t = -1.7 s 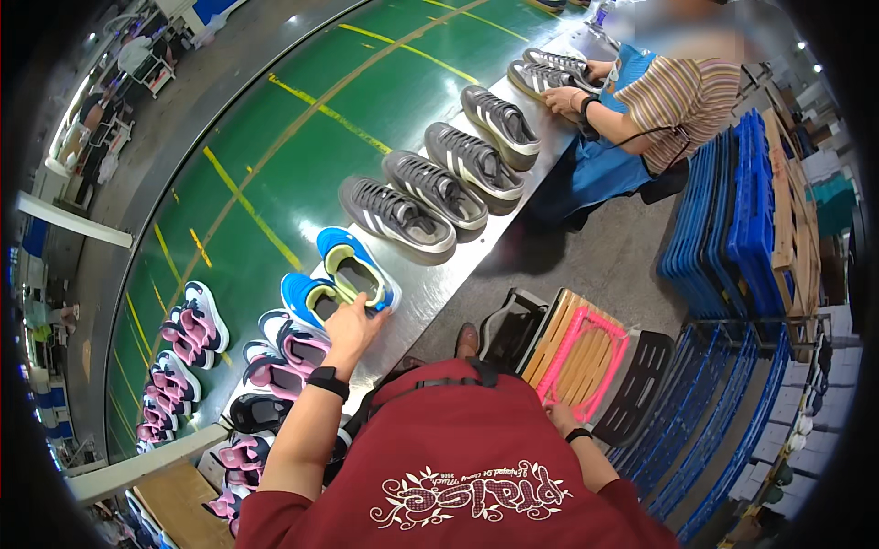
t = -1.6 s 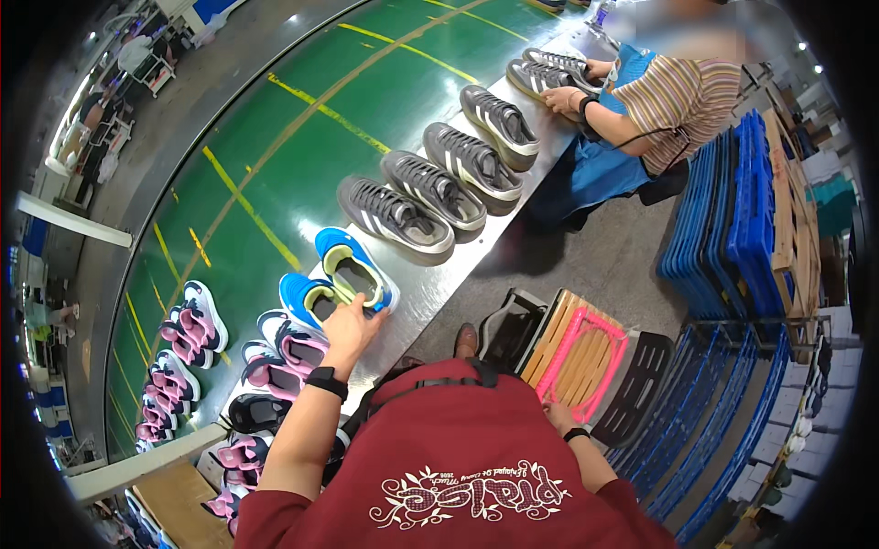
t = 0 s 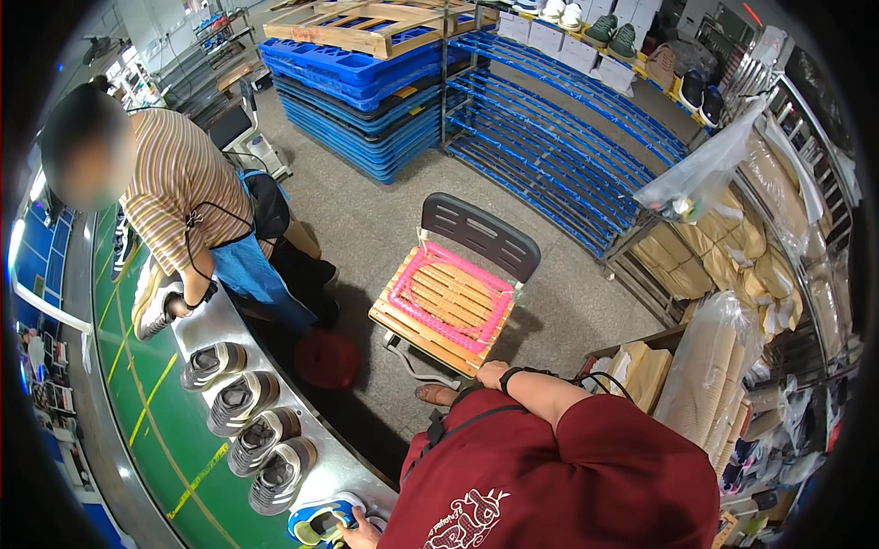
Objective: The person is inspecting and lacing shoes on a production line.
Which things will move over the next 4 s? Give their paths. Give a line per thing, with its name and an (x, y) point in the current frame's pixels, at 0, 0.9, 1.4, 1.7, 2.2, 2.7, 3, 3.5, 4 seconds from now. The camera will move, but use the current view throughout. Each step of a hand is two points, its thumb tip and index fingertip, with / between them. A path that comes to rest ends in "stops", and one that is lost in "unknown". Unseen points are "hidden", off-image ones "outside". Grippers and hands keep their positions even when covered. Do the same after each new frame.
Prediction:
left hand: (361, 518)/(346, 517) (358, 508)/(341, 522) (362, 506)/(350, 520) (368, 503)/(357, 516) (369, 503)/(358, 516) (370, 504)/(360, 516) (367, 499)/(357, 512) stops

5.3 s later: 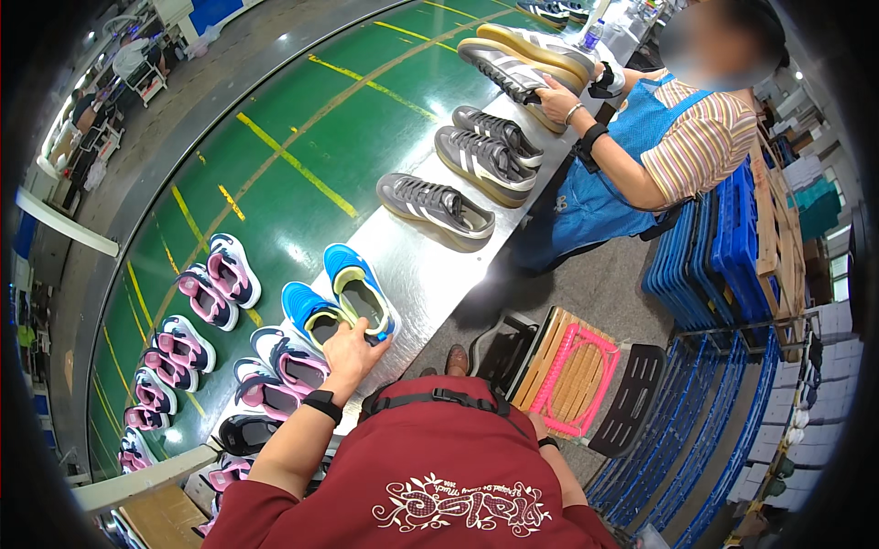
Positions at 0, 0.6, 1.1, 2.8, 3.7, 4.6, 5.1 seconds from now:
left hand: (389, 340)/(366, 329) (389, 344)/(365, 333) (388, 345)/(364, 333) (385, 349)/(360, 336) (377, 356)/(352, 345) stops

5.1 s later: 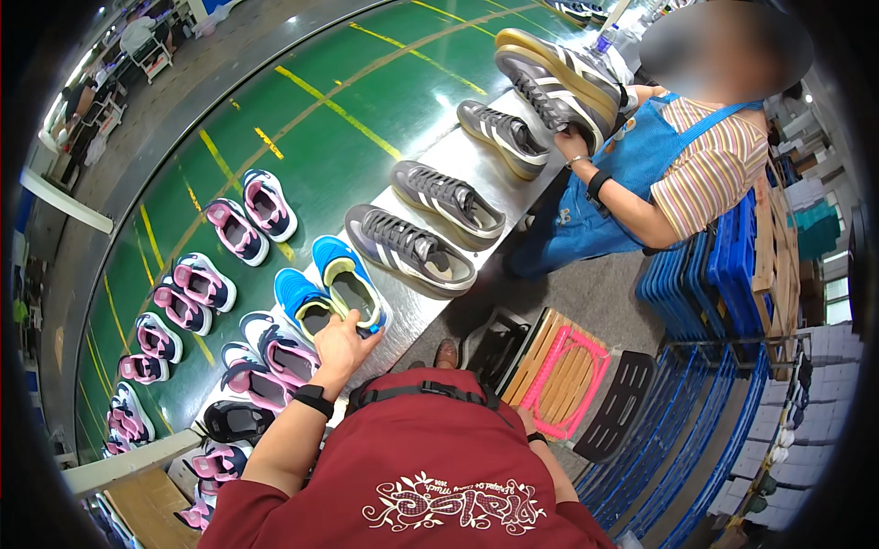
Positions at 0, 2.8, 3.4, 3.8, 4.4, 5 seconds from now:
pair of pink, navy and white sneakers: (253, 217) (253, 217) (250, 186) (255, 194) (184, 289) (194, 284)
left hand: (379, 332)/(356, 322) (284, 238)/(267, 204) (307, 214)/(294, 187) (317, 206)/(299, 202) (210, 318)/(195, 311) (212, 313)/(196, 305)

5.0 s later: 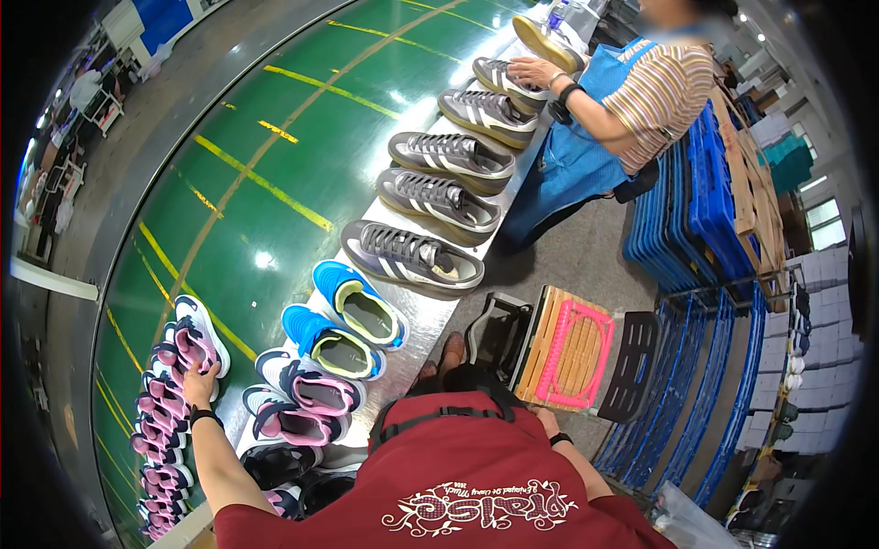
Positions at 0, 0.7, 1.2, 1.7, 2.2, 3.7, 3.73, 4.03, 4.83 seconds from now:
pair of pink, navy and white sneakers: (192, 343) (194, 336) (226, 271) stops
left hand: (217, 368)/(198, 362) (214, 375)/(196, 362) (242, 362)/(222, 341) (342, 370)/(314, 344) (342, 377)/(309, 352) (359, 352)/(328, 321) (363, 351)/(333, 320) (381, 337)/(367, 307) (419, 295)/(406, 269)
right hand: (527, 415)/(527, 412) (524, 382)/(521, 381) (511, 353)/(508, 350) (545, 158)/(557, 136) (534, 91)/(546, 76) (506, 242)/(501, 239) (504, 245)/(499, 242) (500, 245)/(499, 243) (465, 296)/(459, 262)

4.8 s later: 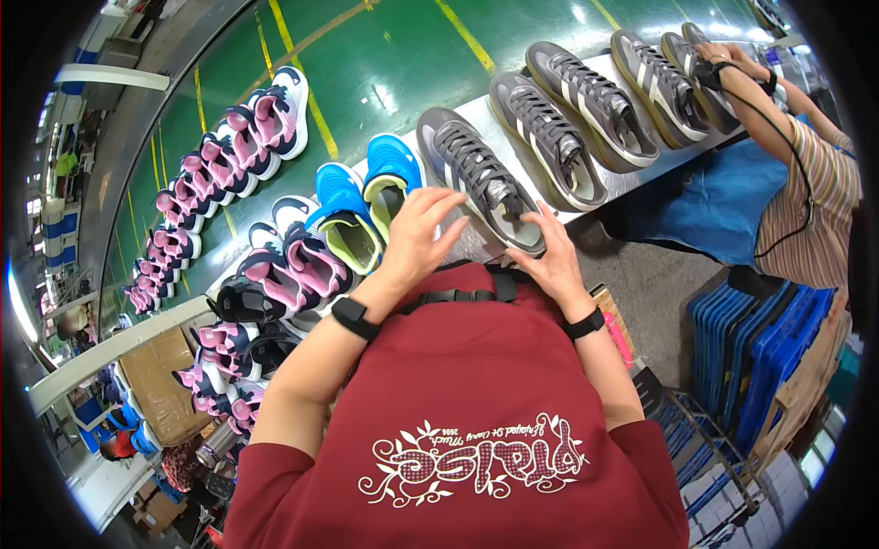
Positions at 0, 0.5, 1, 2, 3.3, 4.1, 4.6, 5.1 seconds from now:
grey lace-up sneaker with white stripes: (479, 178) (469, 168) (468, 169) (483, 181) (457, 163) (443, 150) (439, 163) (422, 164)
left hand: (460, 228)/(462, 195) (496, 203)/(497, 158) (496, 202)/(503, 166) (475, 119)/(478, 111) (422, 100)/(429, 88) (401, 87)/(414, 83) (399, 106)/(413, 97) (384, 104)/(398, 98)
right hand: (511, 254)/(527, 216) (509, 189)/(508, 169) (520, 194)/(520, 189) (498, 150)/(504, 136) (445, 104)/(452, 100) (415, 90)/(435, 91) (417, 107)/(429, 103) (395, 108)/(413, 105)

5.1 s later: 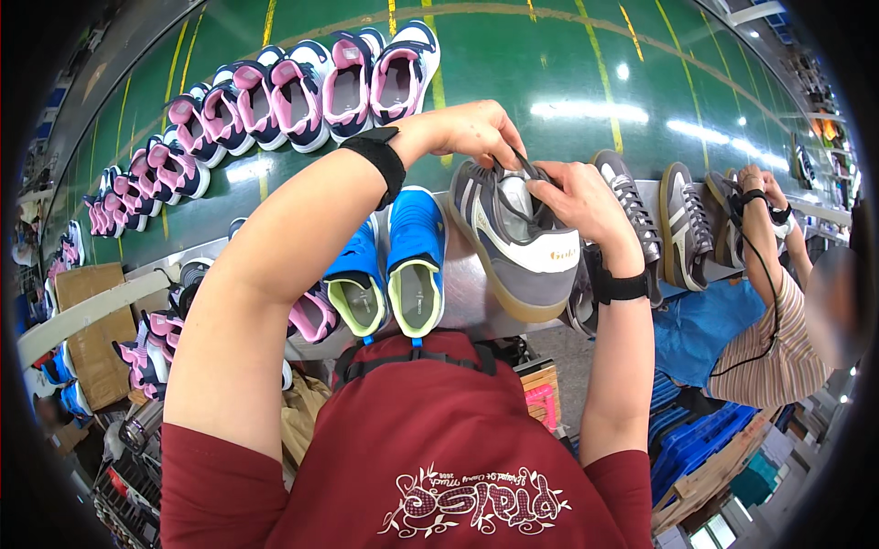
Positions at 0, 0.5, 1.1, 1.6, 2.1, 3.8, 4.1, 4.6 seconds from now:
grey lace-up sneaker with white stripes: (516, 236) (521, 229) (523, 222) (514, 218) (506, 219) (495, 229) (491, 231) (485, 230)
left hand: (518, 168)/(522, 163) (518, 156)/(521, 154) (517, 148)/(521, 149) (512, 144)/(515, 147) (503, 142)/(511, 145) (494, 150)/(504, 151) (493, 152)/(501, 153) (486, 150)/(497, 151)
right hand: (535, 184)/(540, 183) (537, 170)/(537, 170) (535, 163)/(537, 169) (529, 161)/(531, 165) (522, 161)/(523, 164) (516, 174)/(518, 171) (514, 177)/(513, 173) (508, 175)/(509, 169)

